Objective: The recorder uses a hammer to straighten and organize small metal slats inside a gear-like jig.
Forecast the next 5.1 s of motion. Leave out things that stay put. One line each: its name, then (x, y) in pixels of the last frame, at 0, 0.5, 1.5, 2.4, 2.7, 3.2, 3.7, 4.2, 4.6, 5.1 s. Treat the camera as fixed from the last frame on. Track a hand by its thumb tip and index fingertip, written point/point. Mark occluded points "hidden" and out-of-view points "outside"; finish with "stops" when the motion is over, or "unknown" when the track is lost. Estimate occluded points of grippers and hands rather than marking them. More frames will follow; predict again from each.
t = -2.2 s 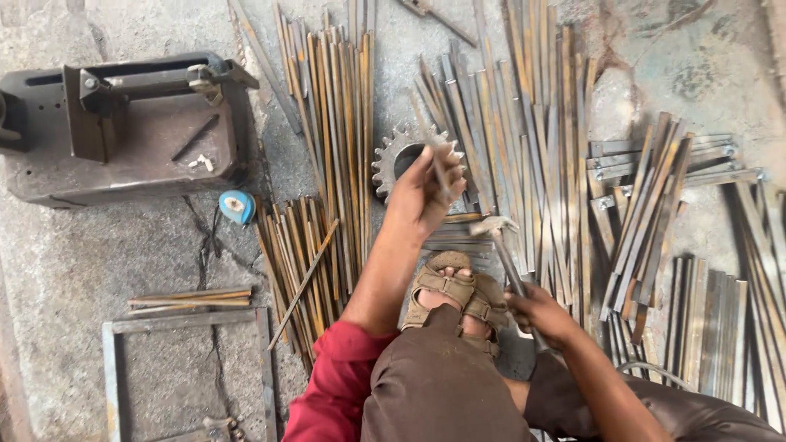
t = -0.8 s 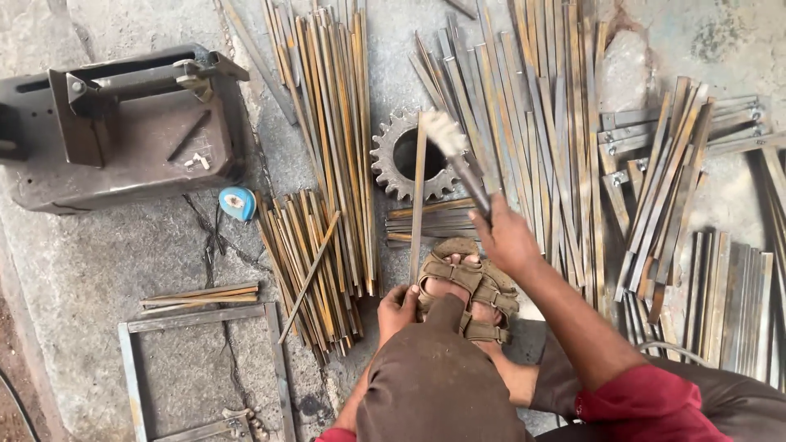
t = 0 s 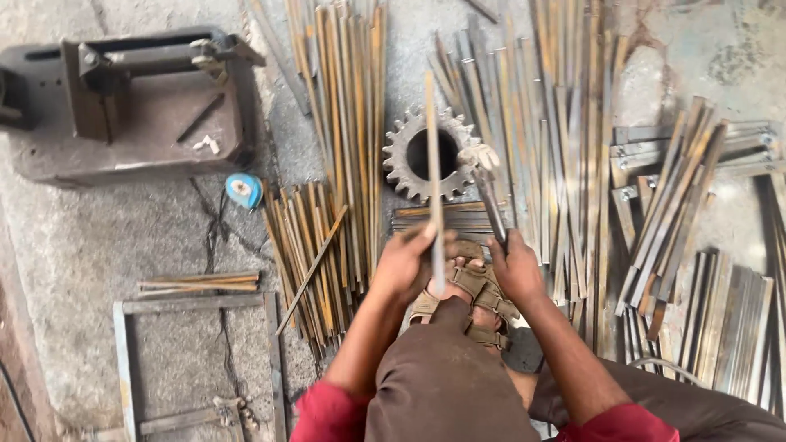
claw hammer: (489, 203) (485, 217) (479, 224) (455, 179) (448, 192) (498, 218) (493, 220) (494, 222) (495, 227) (495, 217)
flat metal slat: (434, 178) (448, 146) (437, 143) (423, 101) (421, 99) (437, 130) (435, 110) (431, 110) (437, 111) (424, 137)
left hand: (428, 225)/(438, 222) (438, 149)/(460, 142) (438, 167)/(453, 175) (414, 183)/(388, 192) (410, 189)/(389, 196) (446, 178)/(448, 165) (436, 132)/(455, 119) (431, 136)/(454, 117) (421, 139)/(471, 137) (433, 216)/(425, 220)
right hand: (491, 239)/(505, 244) (482, 245)/(498, 247) (478, 250)/(485, 261) (462, 227)/(472, 230) (462, 228)/(475, 228) (496, 257)/(504, 264) (493, 258)/(506, 264) (492, 259)/(502, 267) stops

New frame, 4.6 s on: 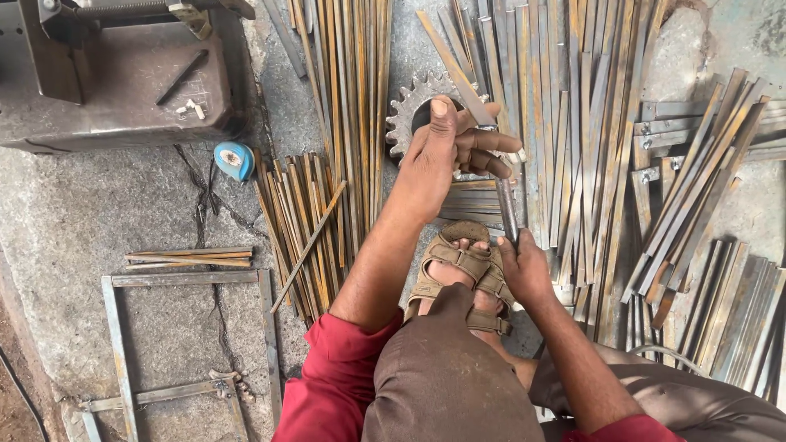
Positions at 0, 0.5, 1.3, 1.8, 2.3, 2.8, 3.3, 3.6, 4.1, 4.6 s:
claw hammer: (507, 206) (509, 196) (513, 165) (504, 201) (509, 198) (525, 174) (509, 135) (503, 97) (477, 115) (467, 171)
flat metal slat: (457, 74) (437, 103) (431, 79) (441, 70) (450, 50) (428, 89) (425, 124) (424, 176) (420, 179) (412, 178)
left hand: (436, 109)/(493, 107) (441, 194)/(432, 198) (433, 194)/(428, 207) (429, 117)/(463, 155) (425, 76)/(474, 114) (421, 182)/(426, 194) (419, 223)/(423, 240) (415, 265)/(418, 285) (401, 273)/(419, 301) (394, 273)/(412, 280)
right hand: (500, 240)/(511, 247) (507, 243)/(512, 254) (508, 224)/(519, 230) (502, 246)/(514, 250) (503, 246)/(513, 256) (517, 237)/(536, 226) (493, 186)/(510, 182) (498, 162)/(516, 153) (488, 168)/(504, 163) (473, 225)/(488, 224)

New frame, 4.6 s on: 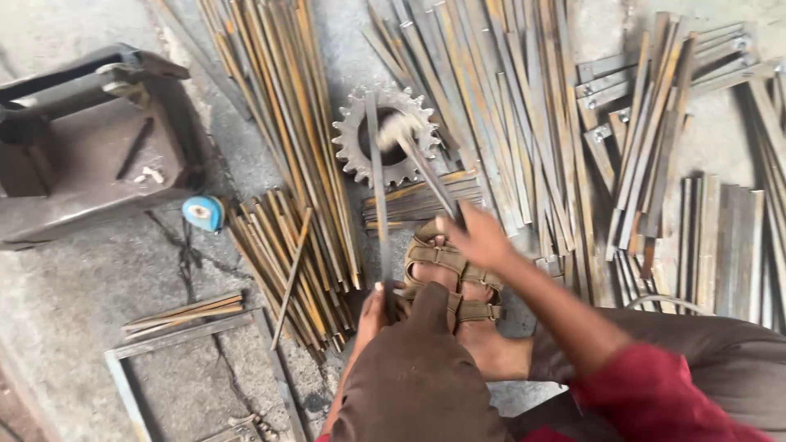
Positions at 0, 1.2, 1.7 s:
claw hammer: (426, 174) (461, 243) (461, 243)
left hand: (380, 285)/(399, 288) (431, 237)/(430, 226) (434, 239)/(431, 227)
right hand: (441, 225)/(457, 221) (545, 199)/(564, 184) (570, 205)/(574, 198)

